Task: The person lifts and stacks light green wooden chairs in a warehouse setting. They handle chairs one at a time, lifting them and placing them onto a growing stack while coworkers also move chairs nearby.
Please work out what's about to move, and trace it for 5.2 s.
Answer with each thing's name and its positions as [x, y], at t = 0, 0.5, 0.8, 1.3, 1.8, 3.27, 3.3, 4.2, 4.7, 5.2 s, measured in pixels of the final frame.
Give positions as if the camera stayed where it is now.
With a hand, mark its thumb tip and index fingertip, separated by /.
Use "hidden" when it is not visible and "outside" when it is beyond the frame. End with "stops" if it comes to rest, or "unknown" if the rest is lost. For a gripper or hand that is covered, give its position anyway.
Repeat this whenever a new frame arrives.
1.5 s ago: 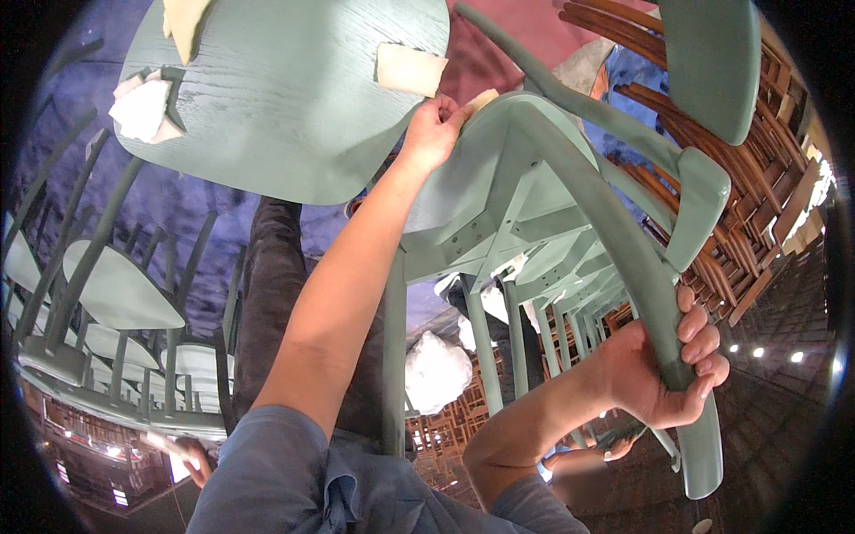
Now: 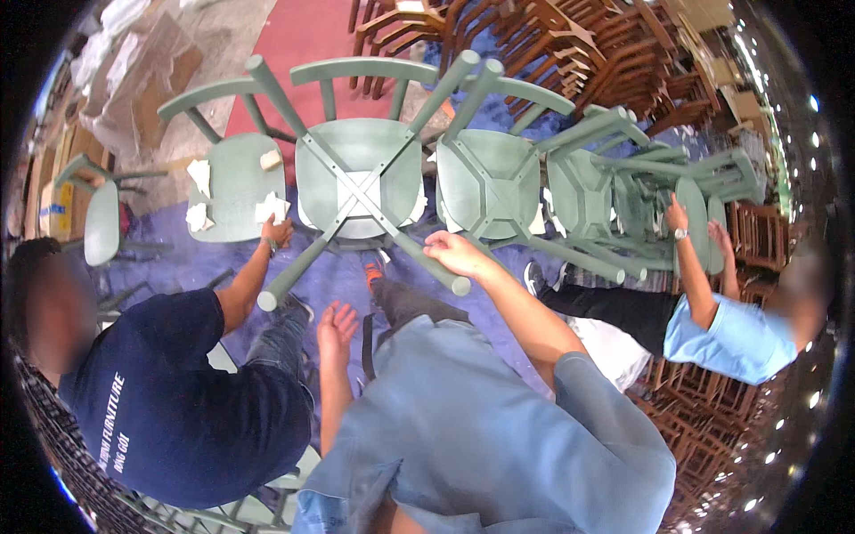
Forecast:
left hand: [330, 309]/[337, 304] [383, 303]/[387, 297] [409, 246]/[400, 253] [426, 285]/[419, 289] [411, 291]/[405, 297] [274, 287]/[268, 299] [261, 289]/[252, 305] [360, 266]/[341, 279] [375, 332]/[374, 336] [316, 428]/[313, 427]
right hand: [427, 253]/[428, 246] [417, 199]/[415, 200] [419, 180]/[417, 185] [411, 174]/[416, 174] [399, 147]/[401, 148] [458, 285]/[429, 273] [456, 294]/[428, 283] [462, 281]/[425, 261] [453, 249]/[427, 249] [334, 417]/[330, 415]

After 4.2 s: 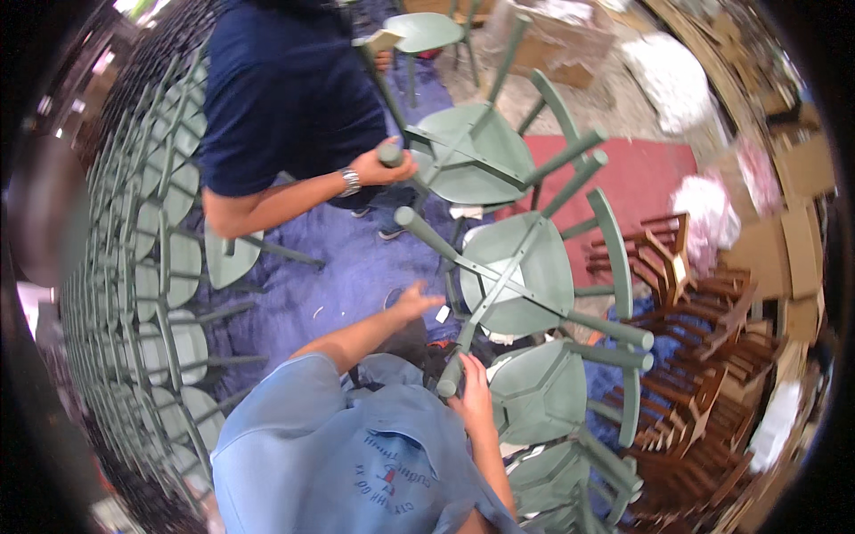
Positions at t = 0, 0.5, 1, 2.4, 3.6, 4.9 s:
left hand: [443, 298]/[425, 281] [380, 321]/[374, 321] [277, 272]/[276, 269] [212, 189]/[210, 194] [273, 76]/[272, 81] [382, 27]/[391, 42]
right hand: [451, 393]/[464, 356] [480, 378]/[475, 356] [297, 292]/[298, 287] [308, 100]/[310, 103] [338, 49]/[352, 50] outside/[489, 3]

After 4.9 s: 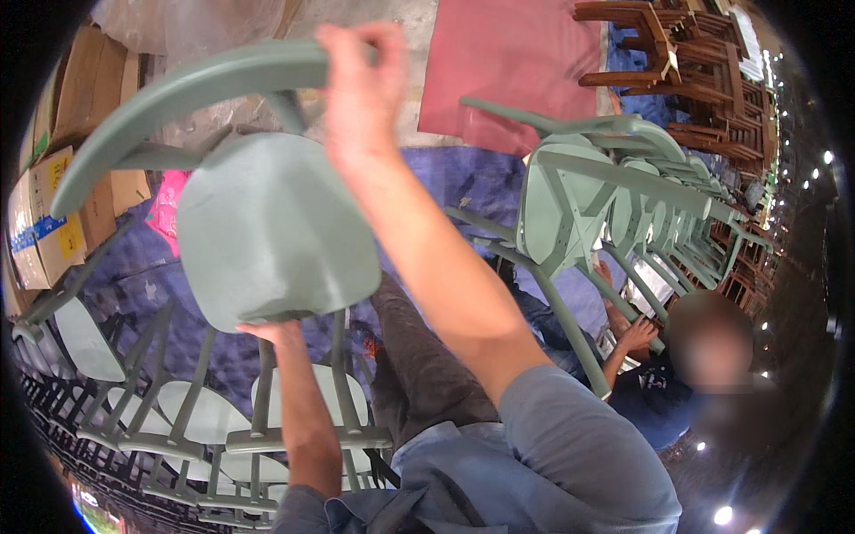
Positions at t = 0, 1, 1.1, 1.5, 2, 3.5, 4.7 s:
light green wooden chair: [277, 230] [437, 200] [439, 203] [440, 205] [437, 206] [419, 212] [419, 212]
left hand: [234, 328]/[249, 293] [389, 267]/[405, 254] [395, 270]/[412, 267] [337, 261]/[353, 252] [332, 262]/[350, 255] [332, 297]/[322, 294] [346, 412]/[324, 388]
right hand: [332, 39]/[350, 44] [619, 96]/[608, 90] [621, 101]/[609, 95] [617, 103]/[604, 98] [609, 105]/[594, 99] [472, 231]/[469, 229] [490, 389]/[512, 363]

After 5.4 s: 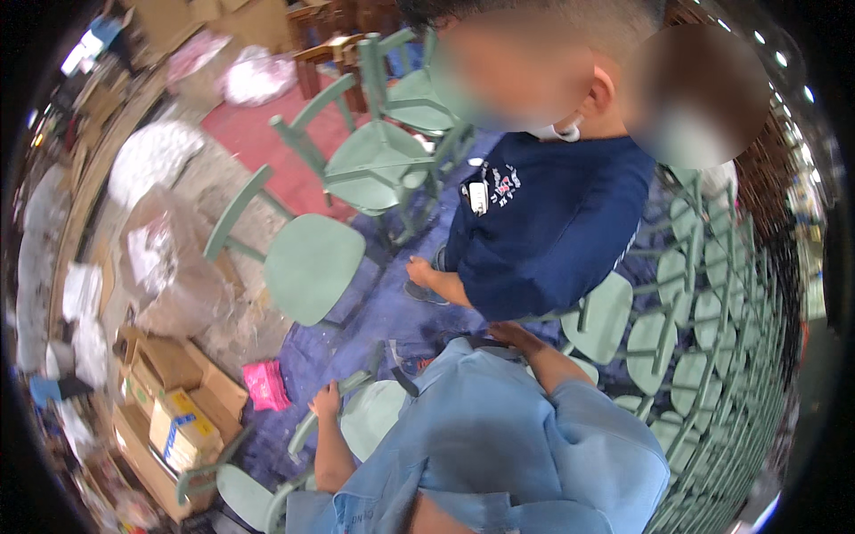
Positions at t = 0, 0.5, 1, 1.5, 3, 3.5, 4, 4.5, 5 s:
light green wooden chair: [373, 418] [373, 418] [373, 418] [373, 418] [349, 419] [320, 416] [354, 377] [350, 389] [329, 371]
left hand: [332, 380]/[331, 386] [333, 378]/[332, 387] [353, 413]/[351, 423] [371, 424]/[370, 432] [270, 509]/[267, 479] unknown
right hand: [486, 337]/[487, 331] [486, 327]/[484, 320] [474, 332]/[474, 326] [441, 363]/[432, 354] [395, 399]/[347, 385] unknown

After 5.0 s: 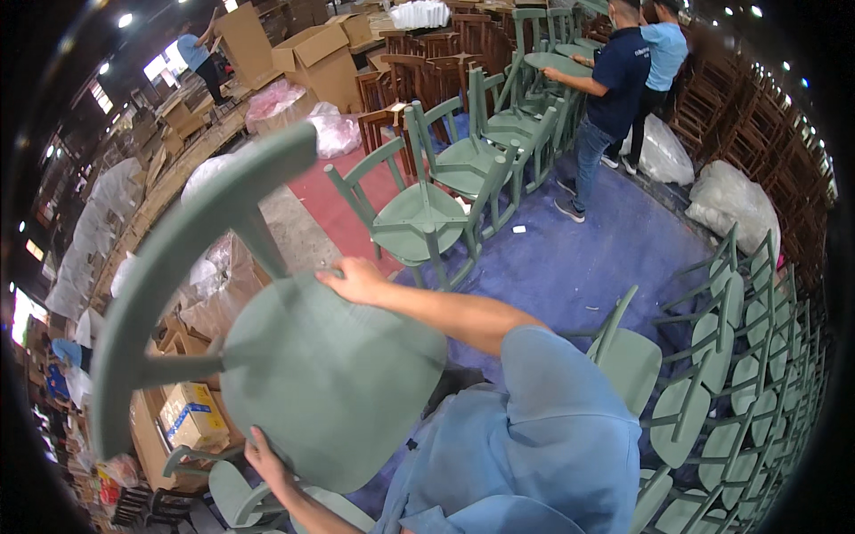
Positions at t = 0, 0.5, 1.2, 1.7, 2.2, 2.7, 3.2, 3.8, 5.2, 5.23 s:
light green wooden chair: [334, 378] [416, 208] [575, 100] [563, 69] [561, 45] [545, 66] [536, 83] [525, 96] [527, 109] [527, 109]
left hand: [253, 430]/[261, 423] [136, 343]/[136, 313] [455, 53]/[448, 59] [442, 51]/[442, 51] [492, 47]/[480, 50] [493, 82]/[478, 92] [492, 101]/[482, 111] [498, 99]/[493, 107] [501, 107]/[500, 113] [500, 107]/[499, 113]
right hand: [319, 276]/[335, 273] [380, 52]/[375, 63] [579, 39]/[582, 53] [558, 24]/[550, 26] [542, 35]/[532, 34] [539, 60]/[530, 56] [536, 70]/[530, 68] [527, 71]/[530, 76] [562, 91]/[569, 87] [565, 93]/[572, 89]

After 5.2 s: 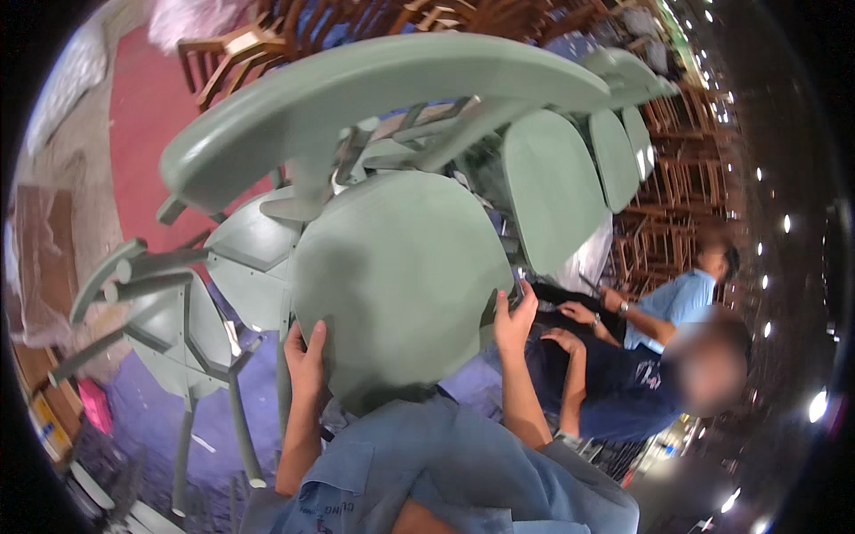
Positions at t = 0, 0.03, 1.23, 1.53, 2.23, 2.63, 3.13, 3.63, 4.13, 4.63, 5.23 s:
light green wooden chair: [401, 287] [400, 288] [424, 284] [421, 290] [411, 289] stops
left hand: [323, 325]/[322, 315] [321, 325]/[320, 314] [321, 336]/[307, 324] [304, 355]/[299, 338] [337, 391]/[332, 388] [297, 414]/[286, 405] [281, 452]/[273, 445] [252, 482]/[244, 475] [222, 465]/[217, 458] [213, 478]/[209, 471] [195, 500]/[189, 492]
right hand: [504, 293]/[525, 283] [503, 298]/[526, 290] [480, 317]/[456, 311] [471, 320]/[443, 312] [380, 441]/[375, 437] [355, 485]/[350, 480] outside [332, 525]/[341, 523] outside [263, 532]/[273, 532] [267, 528]/[281, 527]

